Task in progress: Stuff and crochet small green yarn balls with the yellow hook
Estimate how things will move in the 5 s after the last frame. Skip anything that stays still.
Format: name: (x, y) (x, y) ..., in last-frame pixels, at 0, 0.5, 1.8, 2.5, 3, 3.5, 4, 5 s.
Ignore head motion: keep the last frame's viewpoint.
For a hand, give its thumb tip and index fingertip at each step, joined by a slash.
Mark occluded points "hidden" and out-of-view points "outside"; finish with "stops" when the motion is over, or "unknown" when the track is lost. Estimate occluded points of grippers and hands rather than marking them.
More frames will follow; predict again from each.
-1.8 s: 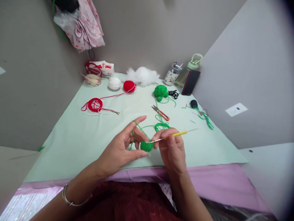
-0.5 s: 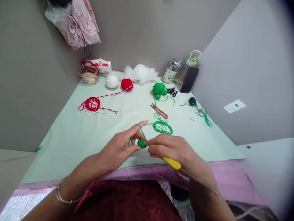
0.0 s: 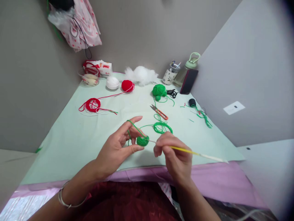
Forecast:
small green crocheted ball: (142, 141) (141, 142) (143, 141) (146, 143) (148, 147) (145, 144) (144, 145) (143, 147)
yellow-handled crochet hook: (181, 149) (177, 141) (183, 152) (164, 176) (177, 176) (191, 151) (180, 136) (173, 136)
left hand: (146, 145)/(142, 119) (143, 145)/(141, 119) (144, 145)/(140, 121) (149, 147)/(140, 120) (152, 149)/(141, 121) (147, 148)/(143, 120) (146, 149)/(146, 125) (144, 151)/(146, 128)
right hand: (162, 146)/(156, 147) (164, 140)/(159, 143) (162, 145)/(154, 143) (154, 152)/(149, 148) (158, 153)/(153, 150) (171, 145)/(165, 143) (169, 136)/(163, 139) (163, 136)/(158, 141)

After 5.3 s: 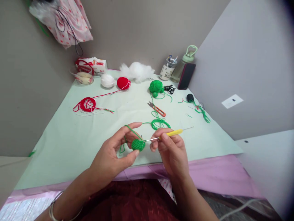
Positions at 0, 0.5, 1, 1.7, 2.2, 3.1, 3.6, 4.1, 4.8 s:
small green crocheted ball: (138, 144) (140, 145) (140, 146) (140, 143) (140, 144) (142, 145) (140, 147) (144, 147) (140, 147)
yellow-handled crochet hook: (172, 133) (173, 133) (179, 139) (166, 133) (168, 134) (173, 142) (172, 136) (174, 138) (175, 133)
left hand: (139, 150)/(140, 128) (140, 149)/(139, 142) (141, 150)/(140, 144) (143, 147)/(140, 139) (143, 147)/(139, 140) (144, 148)/(141, 135) (139, 145)/(144, 122) (146, 153)/(144, 123) (142, 152)/(143, 124)

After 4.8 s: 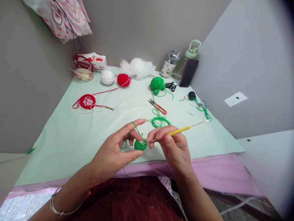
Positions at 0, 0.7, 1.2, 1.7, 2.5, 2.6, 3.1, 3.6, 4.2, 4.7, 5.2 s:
small green crocheted ball: (141, 145) (139, 144) (141, 146) (148, 146) (142, 148) (142, 148) (149, 145) (149, 146) (145, 146) (144, 149) (143, 142)
yellow-handled crochet hook: (177, 131) (179, 136) (183, 160) (158, 181) (187, 140) (186, 138) (184, 159) (181, 142) (179, 131) (181, 136) (162, 181)
left hand: (143, 150)/(144, 121) (137, 146)/(147, 133) (144, 150)/(142, 122) (150, 149)/(143, 122) (146, 154)/(151, 128) (145, 154)/(151, 127) (149, 144)/(152, 127) (153, 154)/(152, 127) (152, 154)/(152, 129) (152, 157)/(152, 131) (141, 141)/(143, 124)
right hand: (165, 135)/(157, 139) (161, 139)/(152, 143) (157, 153)/(145, 153) (144, 155)/(142, 157) (174, 139)/(166, 141) (174, 137)/(166, 140) (158, 144)/(155, 140) (164, 140)/(158, 141) (167, 134)/(160, 137) (163, 141)/(156, 148) (149, 151)/(141, 152)

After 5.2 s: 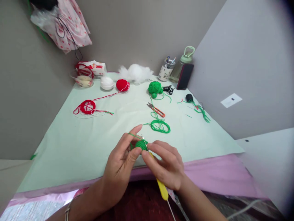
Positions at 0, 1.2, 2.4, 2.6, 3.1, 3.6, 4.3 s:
small green crocheted ball: (142, 145) (142, 157) (141, 152) (141, 151) (142, 146) (146, 151) (146, 153)
yellow-handled crochet hook: (160, 183) (182, 139) (175, 138) (175, 142) (163, 179) (164, 187) (183, 181)
left hand: (139, 144)/(141, 128) (143, 159)/(150, 134) (144, 154)/(150, 138) (141, 152)/(147, 144) (144, 150)/(146, 130) (149, 145)/(151, 127) (148, 147)/(152, 131)
right hand: (147, 154)/(139, 155) (173, 142)/(167, 145) (161, 143)/(152, 146) (157, 146)/(149, 150) (149, 151)/(143, 152) (151, 158)/(143, 163) (155, 159)/(149, 157)

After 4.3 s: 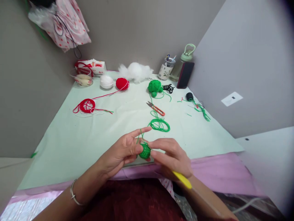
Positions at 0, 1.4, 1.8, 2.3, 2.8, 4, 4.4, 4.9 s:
small green crocheted ball: (145, 151) (144, 146) (143, 148) (142, 145) (141, 144) (138, 151) (141, 149) (142, 149)
yellow-handled crochet hook: (181, 178) (177, 149) (174, 143) (174, 142) (173, 146) (171, 133) (172, 132) (174, 133)
left hand: (147, 145)/(151, 129) (147, 143)/(145, 124) (145, 144)/(144, 121) (142, 141)/(141, 117) (144, 149)/(140, 119) (136, 157)/(140, 117) (144, 158)/(143, 119) (145, 155)/(142, 117)
right hand: (154, 157)/(147, 155) (157, 141)/(149, 141) (156, 143)/(149, 145) (157, 141)/(152, 140) (153, 141)/(149, 141) (161, 134)/(155, 137) (164, 133)/(159, 138) (162, 134)/(156, 137)

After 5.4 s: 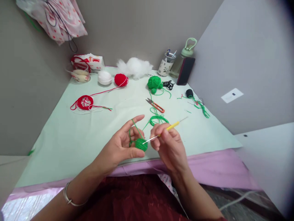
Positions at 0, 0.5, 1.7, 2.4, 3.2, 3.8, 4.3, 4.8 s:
small green crocheted ball: (142, 145) (142, 145) (143, 141) (142, 146) (156, 145) (162, 136) (149, 135) (143, 132)
yellow-handled crochet hook: (170, 128) (170, 131) (171, 138) (169, 139) (171, 131) (172, 125) (171, 125) (173, 130)
left hand: (147, 151)/(143, 117) (151, 152)/(143, 120) (148, 147)/(140, 111) (146, 149)/(140, 112) (118, 118)/(120, 111) (121, 106)/(119, 150) (147, 144)/(147, 139) (146, 136)/(140, 119)
right hand: (163, 128)/(157, 135) (154, 135)/(149, 135) (153, 136)/(151, 134) (152, 141)/(148, 138) (175, 130)/(166, 134) (169, 123)/(164, 126) (169, 124)/(160, 126) (161, 126)/(157, 127)

